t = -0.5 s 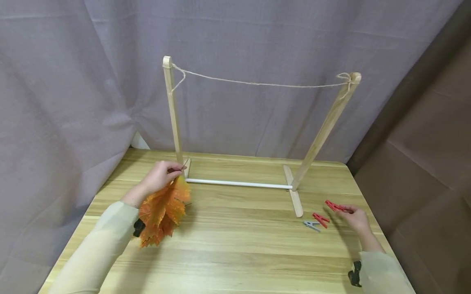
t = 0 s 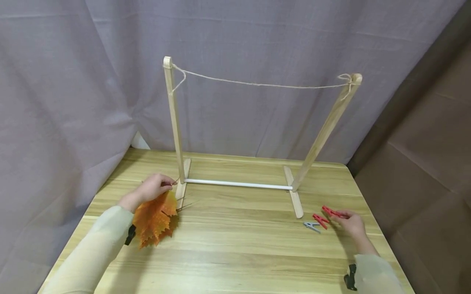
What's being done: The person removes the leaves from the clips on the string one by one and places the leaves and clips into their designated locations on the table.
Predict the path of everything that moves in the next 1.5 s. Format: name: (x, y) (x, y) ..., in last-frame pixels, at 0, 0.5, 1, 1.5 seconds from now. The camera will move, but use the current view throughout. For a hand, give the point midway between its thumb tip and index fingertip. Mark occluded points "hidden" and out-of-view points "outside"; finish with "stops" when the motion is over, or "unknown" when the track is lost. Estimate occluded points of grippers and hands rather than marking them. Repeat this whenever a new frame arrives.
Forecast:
orange maple leaf: (155, 212) (146, 206) (140, 206) (146, 210)
left hand: (183, 185) (182, 201) (181, 197) (179, 180)
right hand: (342, 214) (342, 218) (346, 215) (341, 199)

